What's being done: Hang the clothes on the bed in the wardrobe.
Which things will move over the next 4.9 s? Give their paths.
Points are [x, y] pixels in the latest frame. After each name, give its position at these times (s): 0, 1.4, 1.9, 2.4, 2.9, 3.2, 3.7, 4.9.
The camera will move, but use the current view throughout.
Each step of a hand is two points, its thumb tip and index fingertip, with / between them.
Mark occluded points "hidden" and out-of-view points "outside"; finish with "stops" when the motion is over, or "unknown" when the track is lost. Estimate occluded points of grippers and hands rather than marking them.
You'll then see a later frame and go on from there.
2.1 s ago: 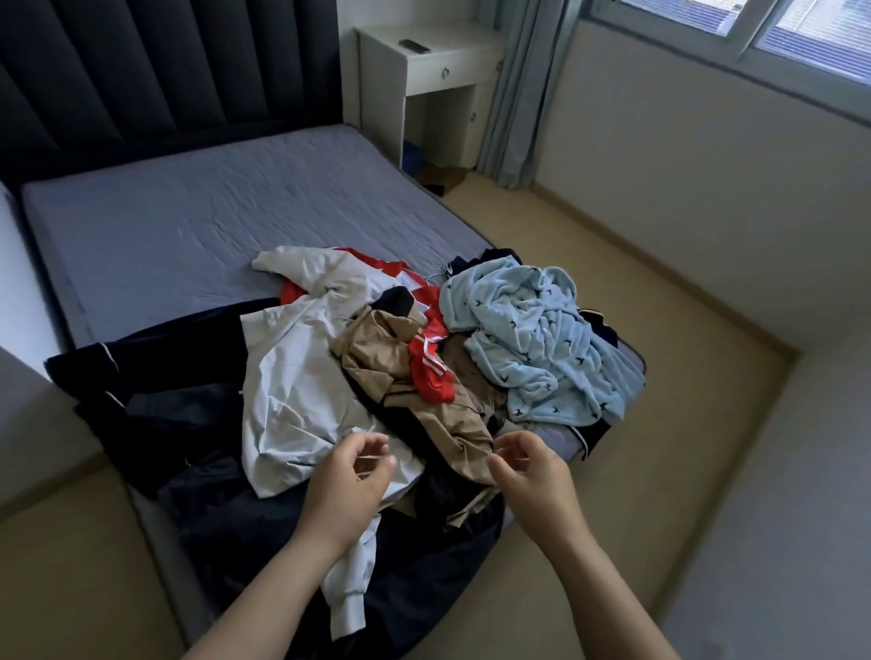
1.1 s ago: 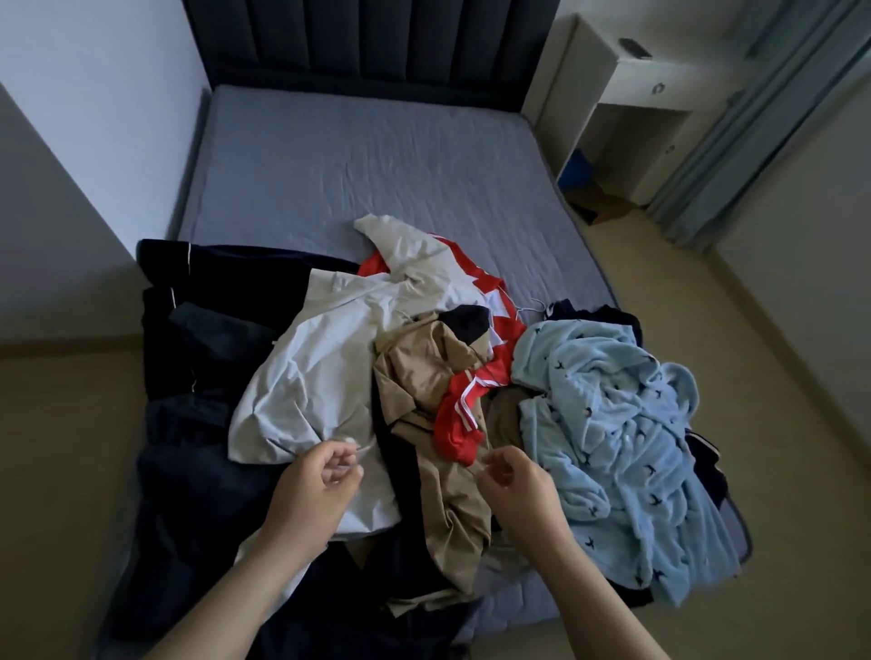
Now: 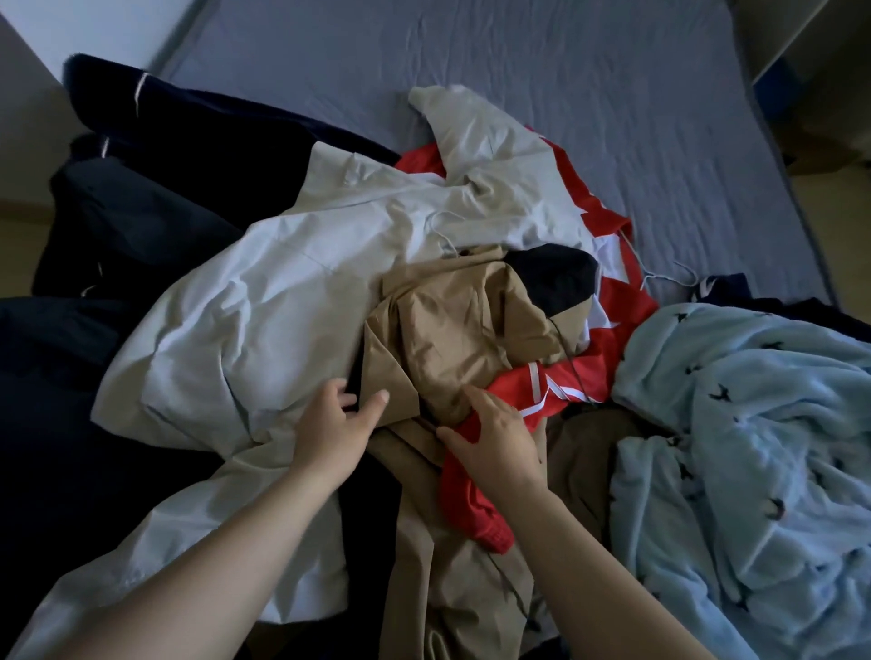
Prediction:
tan and black jacket on a white hanger: [446, 408] [438, 453] [457, 484] [521, 499] [542, 496] [543, 490] [526, 510] [576, 520]
white lettered jacket on a pink hanger: [293, 320] [293, 320] [293, 320] [293, 320] [293, 320] [293, 320] [293, 320] [378, 353]
left hand: [383, 390]/[346, 379] [392, 497]/[397, 497] [421, 445]/[396, 410] [494, 432]/[498, 422] [561, 496]/[565, 445] [564, 532]/[570, 521] [436, 438]/[438, 445] [501, 381]/[497, 401]
right hand: [441, 423]/[462, 380] [459, 418]/[471, 423] [492, 498]/[492, 494] [591, 510]/[595, 503] [585, 414]/[603, 386] [558, 403]/[561, 403] [598, 446]/[593, 444] [669, 476]/[664, 474]

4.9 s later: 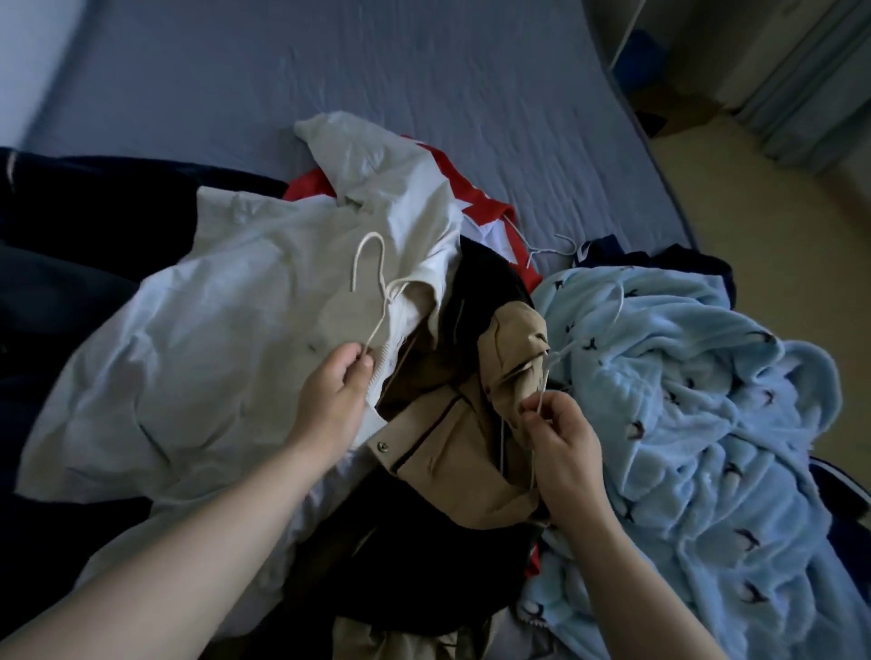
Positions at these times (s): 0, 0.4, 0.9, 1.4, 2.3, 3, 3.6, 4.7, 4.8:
white lettered jacket on a pink hanger: [245, 354] [192, 346] outside hidden hidden hidden hidden hidden hidden
left hand: [365, 355]/[366, 375] [185, 201]/[196, 254] unknown
right hand: [532, 410]/[522, 409] [548, 321]/[531, 332] unknown

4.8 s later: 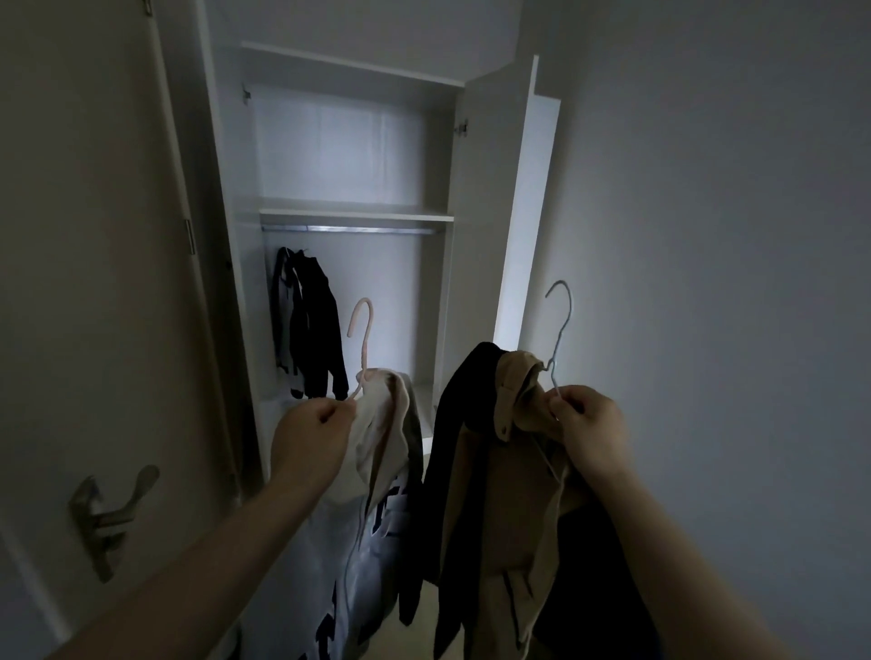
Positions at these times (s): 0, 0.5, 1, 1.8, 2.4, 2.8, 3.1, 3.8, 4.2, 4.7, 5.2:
tan and black jacket on a white hanger: [514, 510] [467, 393] [429, 340] [408, 292] [384, 287] [372, 274] [363, 276] [352, 273] [350, 275] [348, 270] [344, 278]
white lettered jacket on a pink hanger: [357, 524] [367, 407] [358, 345] [362, 311] [341, 301] [336, 300] [330, 300] stops
left hand: [347, 398]/[347, 430] [340, 331]/[343, 350] [345, 300]/[339, 313] [343, 277]/[342, 291] [326, 277]/[328, 287] [316, 274]/[317, 286] [312, 275]/[313, 286] stops
right hand: [557, 395]/[543, 400] [486, 325]/[478, 333] [449, 293]/[443, 297] [404, 269]/[399, 270] [382, 269]/[376, 266] [362, 256]/[357, 254] [354, 255]/[349, 254] [341, 251]/[336, 248] [333, 249]/[328, 244] [332, 244]/[328, 237] [331, 249]/[326, 249]

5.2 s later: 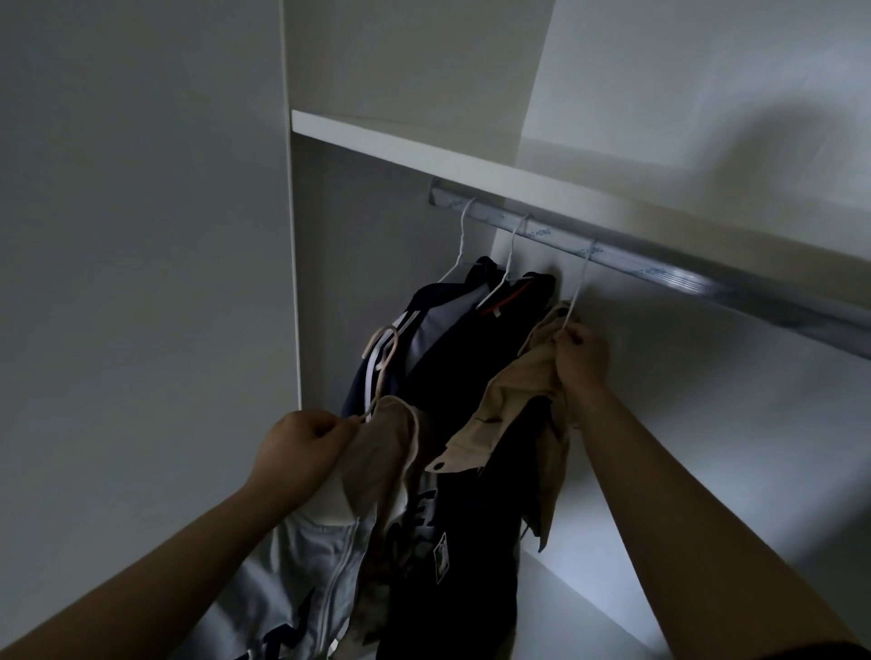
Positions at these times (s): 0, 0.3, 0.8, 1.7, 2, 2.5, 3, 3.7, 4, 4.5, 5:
tan and black jacket on a white hanger: [490, 476] [513, 510] stops
white lettered jacket on a pink hanger: [340, 544] [332, 562] [251, 618] outside outside outside outside outside outside [617, 581] [627, 538]
left hand: [354, 411]/[349, 441] [336, 429]/[330, 460] [262, 477]/[249, 509] [161, 655]/outside outside outside outside [558, 518]/[572, 489] [535, 482]/[548, 458] [538, 452]/[547, 428] [547, 424]/[555, 404]
right hand: [561, 334]/[548, 326] [546, 362]/[546, 361] [433, 500]/[443, 470] outside outside unknown

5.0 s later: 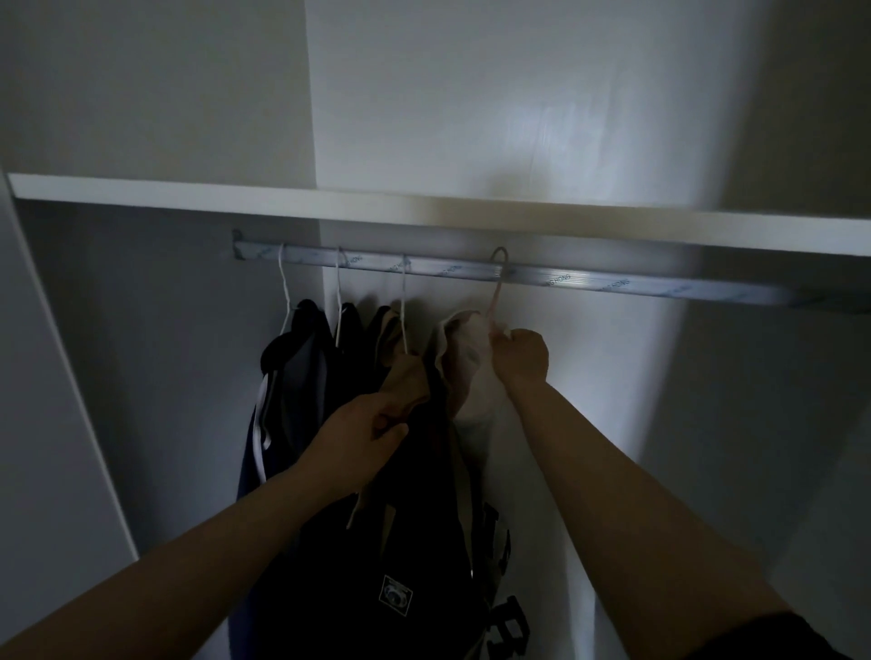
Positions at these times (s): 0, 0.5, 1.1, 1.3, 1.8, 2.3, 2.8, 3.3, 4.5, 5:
white lettered jacket on a pink hanger: [506, 497] [502, 505] [488, 516] [488, 516] [488, 516] [488, 516] [488, 516] hidden hidden hidden
left hand: [403, 423]/[404, 403] [398, 424]/[398, 403] [385, 483]/[390, 464] [379, 531]/[391, 508] outside unknown
right hand: [500, 333]/[496, 361] [497, 369]/[502, 366] [506, 488]/[512, 468] [529, 566]/[530, 536] outside unknown

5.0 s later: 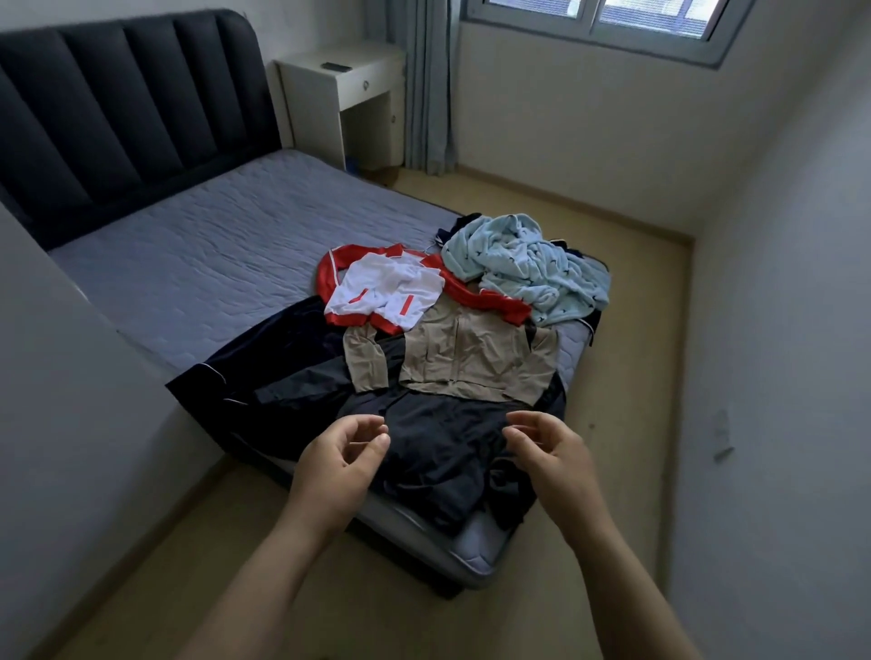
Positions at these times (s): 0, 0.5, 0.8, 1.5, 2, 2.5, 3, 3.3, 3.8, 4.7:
left hand: [385, 432]/[388, 417] [406, 348]/[408, 341] [432, 310]/[434, 303] [523, 312]/[527, 303] [498, 313]/[499, 307] [522, 273]/[523, 267] [554, 231]/[550, 230] [557, 226]/[555, 222] [570, 205]/[564, 205] [505, 256]/[501, 254]
right hand: [506, 426]/[505, 418] [500, 355]/[499, 348] [512, 320]/[511, 313] [592, 296]/[587, 293] [561, 305]/[556, 303] [565, 259]/[561, 259] [590, 225]/[585, 226] [592, 216]/[589, 215] [584, 196]/[579, 199] [508, 239]/[503, 241]

